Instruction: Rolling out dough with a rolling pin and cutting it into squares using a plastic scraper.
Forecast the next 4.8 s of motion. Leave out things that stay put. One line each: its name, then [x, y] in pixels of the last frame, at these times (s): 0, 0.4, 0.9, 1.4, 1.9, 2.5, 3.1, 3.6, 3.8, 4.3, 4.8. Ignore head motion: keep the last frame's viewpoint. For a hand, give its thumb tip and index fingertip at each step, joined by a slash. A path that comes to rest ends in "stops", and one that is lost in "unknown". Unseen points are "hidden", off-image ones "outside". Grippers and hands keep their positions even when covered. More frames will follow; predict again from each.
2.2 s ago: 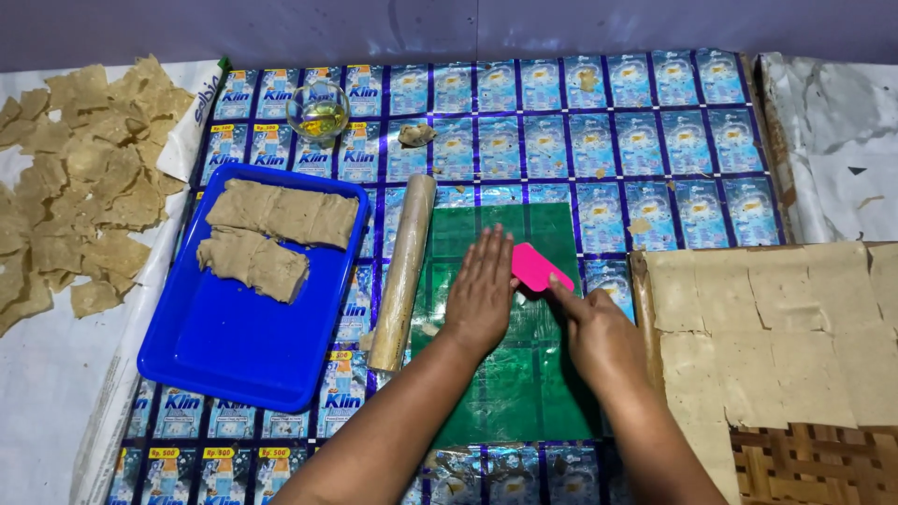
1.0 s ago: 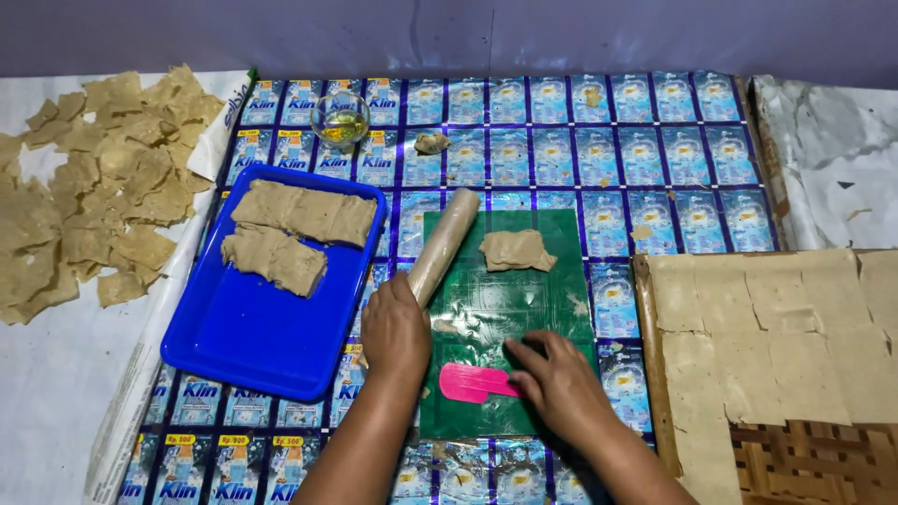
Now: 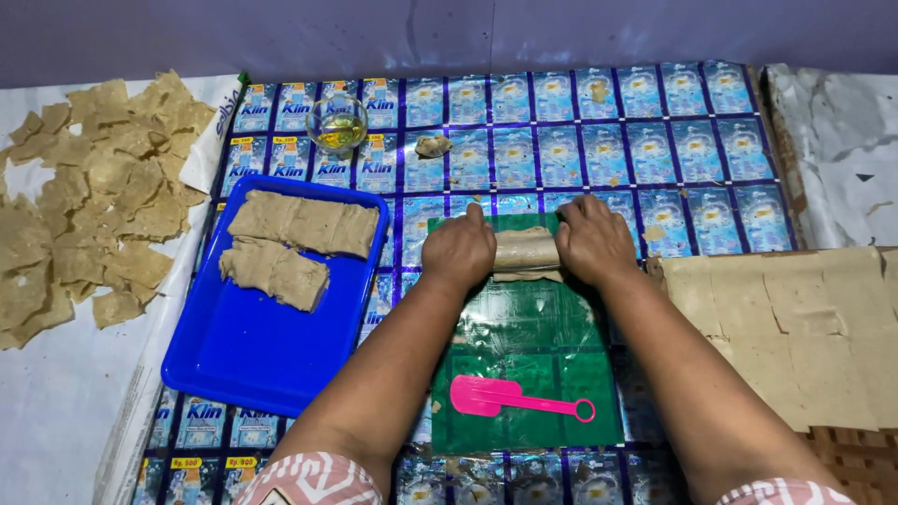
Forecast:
wooden rolling pin: [525, 250] [517, 267] [512, 262] [513, 275] [516, 275] [515, 260] [509, 312] [518, 298] [519, 299] [516, 315] [518, 289]
beige dough piece: [525, 272] [517, 244] [515, 239] [516, 247] [519, 247] [518, 238] [526, 269] stops
left hand: [488, 225]/[474, 219] [484, 255]/[472, 228] [479, 242]/[469, 216] [479, 260]/[465, 226] [483, 273]/[470, 241] [479, 246]/[469, 215] [477, 336]/[473, 296] [484, 296]/[471, 263] [480, 276]/[471, 268] [483, 315]/[472, 277] [483, 260]/[470, 230]
right hand: [565, 224]/[566, 209] [550, 263]/[570, 225] [548, 242]/[562, 213] [545, 263]/[571, 220] [550, 280]/[572, 240] [548, 242]/[566, 204] [568, 338]/[578, 295] [554, 300]/[578, 257] [565, 267]/[571, 256] [559, 308]/[585, 266] [559, 251]/[576, 223]

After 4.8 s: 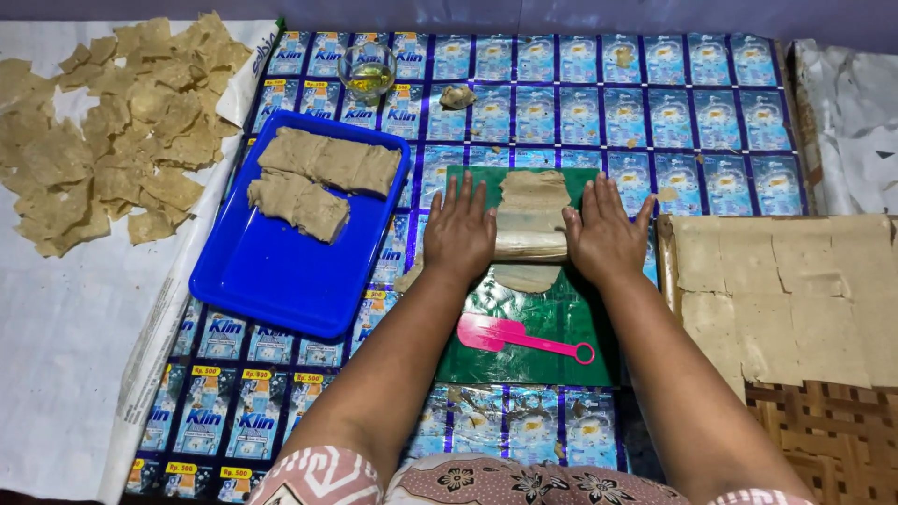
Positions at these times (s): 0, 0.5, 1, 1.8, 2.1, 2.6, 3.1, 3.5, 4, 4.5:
wooden rolling pin: [526, 245] [520, 238] [440, 206] [446, 205] [442, 209] [467, 215] [539, 236] [526, 253] [528, 272] [529, 221]
pink plastic scraper: [501, 334] [501, 334] [555, 275] [560, 240] [538, 234] [487, 351] stops
beige dough piece: [532, 220] [527, 220] [527, 220] [527, 220] [512, 230] [525, 244] [525, 244] [528, 214] [524, 220] [521, 236]
left hand: [492, 212]/[482, 183] [491, 287]/[470, 254] [453, 270]/[421, 230] [456, 272]/[427, 232] [454, 273]/[426, 233] [461, 275]/[439, 238] [502, 256]/[514, 220] [497, 255]/[490, 220] [493, 292]/[483, 246] [484, 176]/[468, 137]
right hand: [571, 209]/[591, 182] [589, 299]/[598, 289] [576, 322]/[585, 324] [561, 290]/[571, 270] [545, 299]/[561, 250] [528, 342]/[528, 327] [579, 189]/[588, 162] [569, 239]/[591, 201] [562, 284]/[592, 239] [566, 162]/[578, 129]

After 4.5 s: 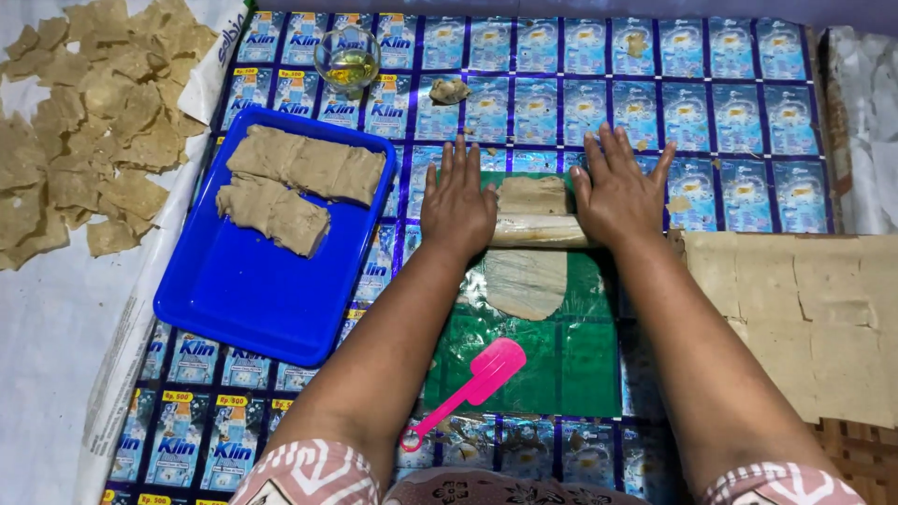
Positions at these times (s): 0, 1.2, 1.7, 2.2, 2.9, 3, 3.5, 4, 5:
wooden rolling pin: [536, 231] [522, 316] [531, 314] [531, 268] [539, 233] [537, 244] [520, 266] [433, 232] [437, 241]
pink plastic scraper: [490, 373] [490, 373] [490, 373] [490, 373] [490, 373] [490, 373] [480, 372] [465, 430] [551, 351]
left hand: [490, 185]/[474, 143] [483, 349]/[477, 305] [496, 348]/[483, 299] [499, 254]/[487, 213] [496, 181]/[476, 143] [498, 209]/[478, 169] [476, 301]/[464, 264] [435, 282]/[405, 261] [437, 295]/[414, 269]
right hand: [577, 170]/[590, 136] [567, 345]/[594, 295] [570, 339]/[604, 289] [569, 242]/[593, 205] [581, 161]/[596, 125] [576, 188]/[588, 149] [482, 424]/[472, 391] [507, 435]/[499, 416] [593, 371]/[605, 371]

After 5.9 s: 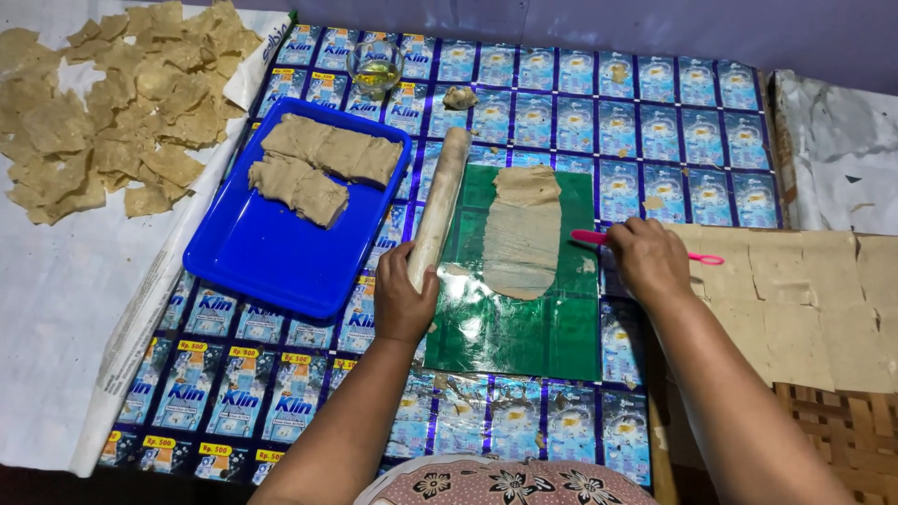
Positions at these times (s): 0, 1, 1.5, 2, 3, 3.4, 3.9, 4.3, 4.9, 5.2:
pink plastic scraper: [592, 238] [531, 213] [516, 203] [560, 301] [554, 259] [556, 231] [510, 302] [506, 301] [509, 290] [509, 268]
right hand: [614, 246]/[609, 238] [543, 221]/[550, 213] [527, 215]/[532, 208] [557, 315]/[574, 315] [550, 273]/[565, 272] [555, 245]/[567, 243] [508, 321]/[522, 317] [503, 320]/[519, 318] [504, 310]/[520, 308] [507, 285]/[521, 283]

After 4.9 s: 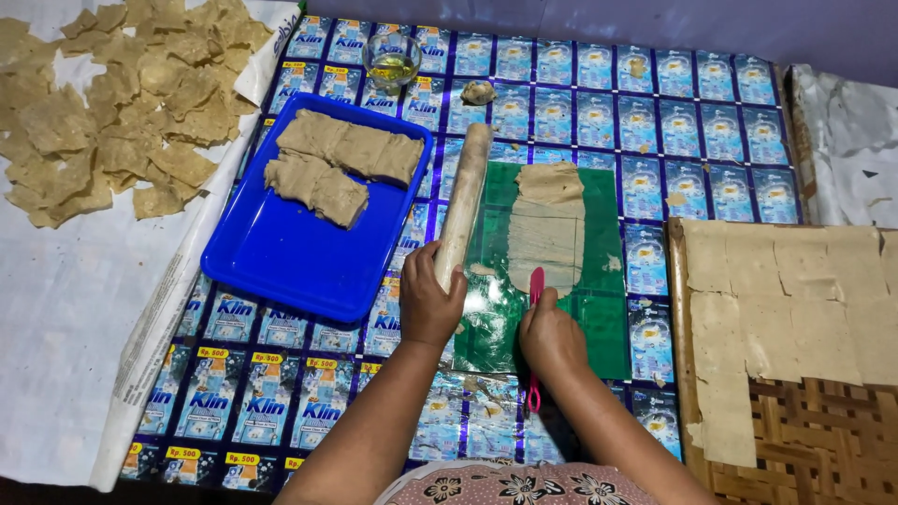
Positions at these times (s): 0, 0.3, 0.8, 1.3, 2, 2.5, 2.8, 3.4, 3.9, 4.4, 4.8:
pink plastic scraper: [537, 286] [537, 265] [545, 219] [604, 286] [541, 286] [592, 305] [593, 274] [624, 206] [560, 200] [606, 205] [576, 237]
beige dough piece: [547, 229] [547, 229] [547, 229] [547, 229] [547, 229] [547, 229] [547, 229] [547, 229] [540, 183] stops
narrow dough strip: hidden hidden hidden hidden [537, 296] [528, 312] stops
left hand: [459, 268]/[437, 243] [459, 268]/[436, 241] [460, 267]/[437, 241] [459, 269]/[438, 242] [458, 270]/[436, 244] [456, 270]/[434, 244] [456, 269]/[435, 244] [456, 270]/[435, 245] [455, 270]/[432, 245] [457, 274]/[438, 246] [504, 224]/[521, 232]
right hand: [531, 306]/[547, 304] [534, 281]/[547, 279] [546, 231]/[557, 226] [636, 295]/[633, 288] [563, 295]/[568, 293] [631, 341]/[609, 308] [615, 298]/[606, 279] [651, 227]/[646, 218] [579, 206]/[583, 201] [613, 219]/[623, 229] [580, 251]/[589, 254]

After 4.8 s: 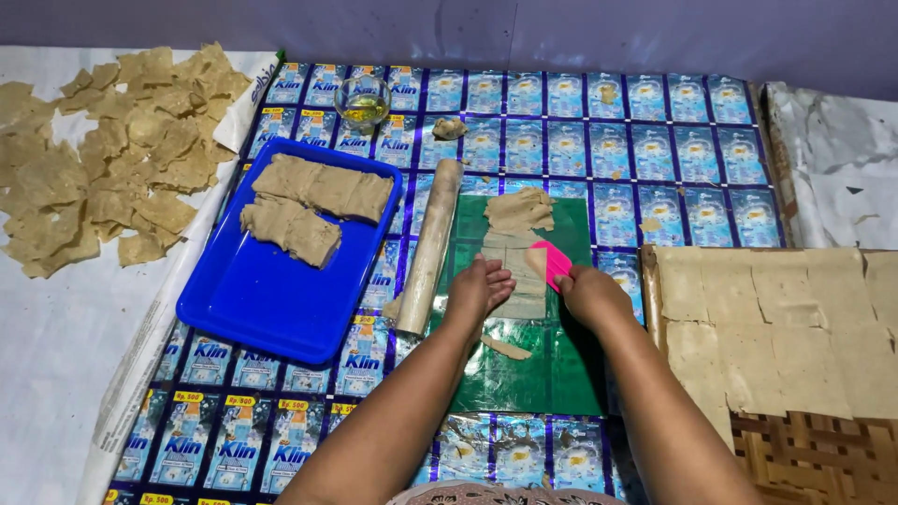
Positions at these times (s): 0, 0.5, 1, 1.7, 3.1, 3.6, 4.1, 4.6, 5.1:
pink plastic scraper: [554, 264] [552, 288] [571, 297] [568, 294] [588, 304] [588, 304] [588, 304] [588, 304] [559, 306]
thin dough square: [528, 278] [515, 273] [518, 285] [510, 324] [779, 449] [763, 453] [774, 449] [763, 436] [763, 436]
left hand: [479, 254]/[500, 260] [500, 261]/[503, 263] [499, 272]/[498, 270] [494, 304]/[494, 290] [807, 408]/[831, 400] [810, 410]/[833, 396] [814, 402]/[832, 389] [534, 337]/[541, 314] [459, 327]/[459, 300]
right hand: [557, 279]/[568, 281] [577, 322]/[572, 294] [590, 326]/[588, 305] [576, 331]/[576, 314] outside/[808, 504] outside/[805, 484] outside [643, 400]/[653, 387] [590, 355]/[606, 348]

